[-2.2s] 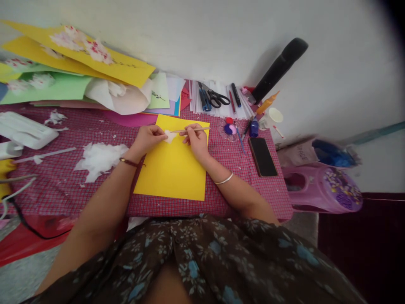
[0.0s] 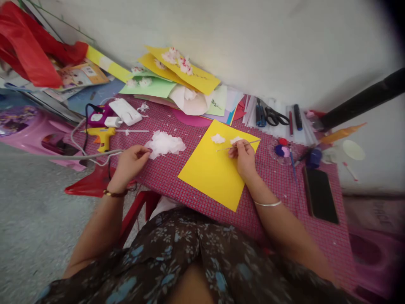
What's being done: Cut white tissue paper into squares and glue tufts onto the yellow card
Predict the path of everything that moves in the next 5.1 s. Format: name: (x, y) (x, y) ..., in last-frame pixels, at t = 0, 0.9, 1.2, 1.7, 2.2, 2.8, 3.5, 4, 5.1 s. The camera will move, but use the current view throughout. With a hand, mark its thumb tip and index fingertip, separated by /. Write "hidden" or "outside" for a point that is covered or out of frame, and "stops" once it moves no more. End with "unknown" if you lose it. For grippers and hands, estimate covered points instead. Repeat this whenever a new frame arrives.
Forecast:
small white tissue piece: hidden hidden hidden hidden hidden (199, 124) (215, 141) (217, 141) (219, 141)
left hand: (149, 153)/(149, 154) (165, 122)/(164, 122) (148, 117)/(149, 116) (153, 128)/(152, 128) (156, 134)/(157, 132) (201, 121)/(196, 120) (216, 142)/(213, 141) (217, 141)/(215, 141) (219, 140)/(217, 141)
right hand: (238, 138)/(235, 145) (243, 134)/(239, 143) (241, 136)/(238, 144) (239, 137)/(237, 144) (238, 136)/(235, 144) (240, 134)/(236, 142) (232, 131)/(231, 138) (241, 133)/(238, 140) (234, 136)/(233, 142)

